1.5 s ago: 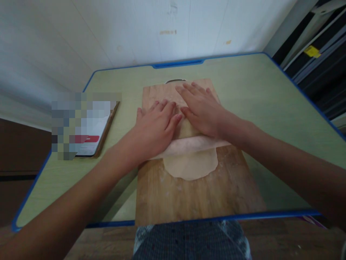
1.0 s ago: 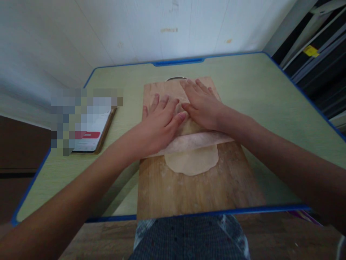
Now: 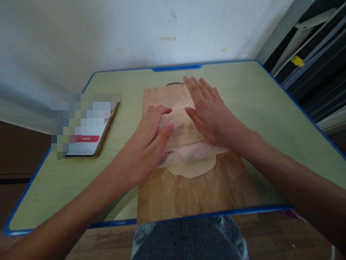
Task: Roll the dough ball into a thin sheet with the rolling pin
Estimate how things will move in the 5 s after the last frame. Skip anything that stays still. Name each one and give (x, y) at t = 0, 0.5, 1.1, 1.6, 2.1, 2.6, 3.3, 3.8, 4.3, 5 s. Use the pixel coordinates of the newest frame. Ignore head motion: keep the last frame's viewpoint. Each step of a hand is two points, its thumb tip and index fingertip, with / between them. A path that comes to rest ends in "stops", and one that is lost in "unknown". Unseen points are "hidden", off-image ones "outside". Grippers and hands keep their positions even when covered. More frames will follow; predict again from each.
floured wooden rolling pin: (189, 153) (188, 147) (190, 136) (191, 137) (192, 143) (192, 147) (192, 140) (190, 142) (195, 150) (201, 163)
left hand: (172, 121)/(174, 112) (168, 159)/(171, 133) (165, 140)/(147, 146) (167, 137)/(154, 149) (164, 144)/(154, 151) (169, 154)/(156, 152) (156, 132)/(134, 153) (154, 133)/(136, 154) (149, 150)/(146, 166) (152, 183)/(154, 170)
right hand: (187, 110)/(179, 84) (192, 126)/(184, 111) (218, 120)/(229, 134) (224, 122)/(224, 129) (228, 127)/(229, 138) (230, 134)/(231, 145) (225, 118)/(243, 138) (227, 122)/(242, 141) (241, 133)/(247, 149) (249, 161)/(244, 150)

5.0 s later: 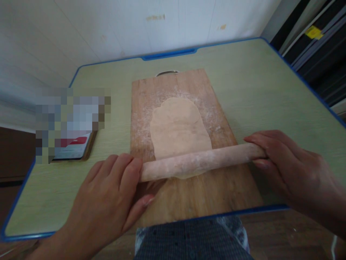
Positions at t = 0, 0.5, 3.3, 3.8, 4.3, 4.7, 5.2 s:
floured wooden rolling pin: (197, 162) (198, 171) (190, 167) (184, 176) (186, 165) (191, 162) (186, 171)
left hand: (144, 187)/(147, 172) (157, 217)/(145, 165) (163, 125)/(170, 106) (150, 141)/(156, 112) (143, 157)/(149, 147) (154, 142)/(158, 119) (152, 169)/(151, 127)
right hand: (251, 159)/(245, 147) (260, 178)/(251, 147) unknown

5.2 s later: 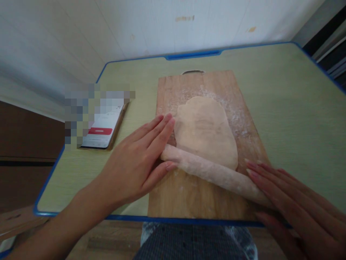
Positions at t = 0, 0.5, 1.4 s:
floured wooden rolling pin: (211, 172) (202, 185) (210, 155)
left hand: (178, 165)/(177, 124) (164, 196)/(164, 147) (170, 190)/(181, 165)
right hand: (258, 208)/(252, 179) (270, 220)/(248, 205) (252, 138)/(236, 131)

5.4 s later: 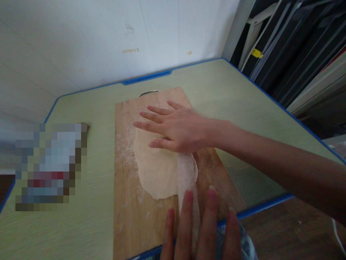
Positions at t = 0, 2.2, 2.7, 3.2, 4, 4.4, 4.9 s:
floured wooden rolling pin: (187, 173) (200, 190) (210, 188) (171, 179) (175, 183) (174, 181) (173, 174)
right hand: (151, 144)/(134, 125) (145, 160)/(129, 140) (179, 146)/(160, 128) (186, 142)/(172, 123) (202, 153)/(187, 133) (202, 154)/(187, 132) (199, 148)/(186, 127)

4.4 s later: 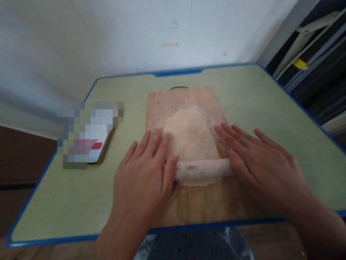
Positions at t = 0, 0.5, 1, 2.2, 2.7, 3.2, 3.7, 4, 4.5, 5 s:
floured wooden rolling pin: (199, 170) (197, 164) (200, 175) (197, 166) (198, 176) (198, 175) (197, 170) (198, 169) (199, 175) (198, 189)
left hand: (173, 151)/(168, 134) (174, 153)/(170, 135) (175, 158)/(175, 135) (166, 158)/(168, 136) (169, 163)/(173, 138) (169, 167)/(175, 141) (165, 165)/(165, 143) (168, 161)/(167, 143) (170, 164)/(164, 141) (173, 185)/(168, 151)
right hand: (231, 151)/(215, 129) (227, 145)/(215, 124) (230, 150)/(214, 128) (229, 153)/(212, 134) (228, 161)/(212, 140) (229, 164)/(213, 143) (231, 161)/(215, 142) (230, 160)/(215, 144) (231, 166)/(216, 148) (235, 184)/(218, 160)

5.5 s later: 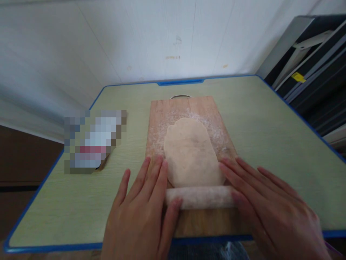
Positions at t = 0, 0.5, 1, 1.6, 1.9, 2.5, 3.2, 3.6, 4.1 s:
floured wooden rolling pin: (200, 197) (200, 187) (200, 202) (202, 204) (198, 177) (198, 175) (203, 185) (203, 198) (203, 195)
left hand: (174, 194)/(170, 162) (174, 177)/(168, 155) (173, 201)/(172, 166) (177, 208)/(176, 169) (181, 153)/(174, 140) (184, 157)/(175, 140) (186, 160)/(175, 139) (188, 200)/(180, 161) (187, 194)/(177, 157)
right hand: (237, 188)/(220, 167) (233, 171)/(220, 151) (238, 203)/(220, 173) (242, 203)/(220, 174) (225, 155)/(213, 141) (224, 157)/(214, 142) (232, 176)/(220, 157) (240, 203)/(222, 174) (235, 192)/(220, 165)

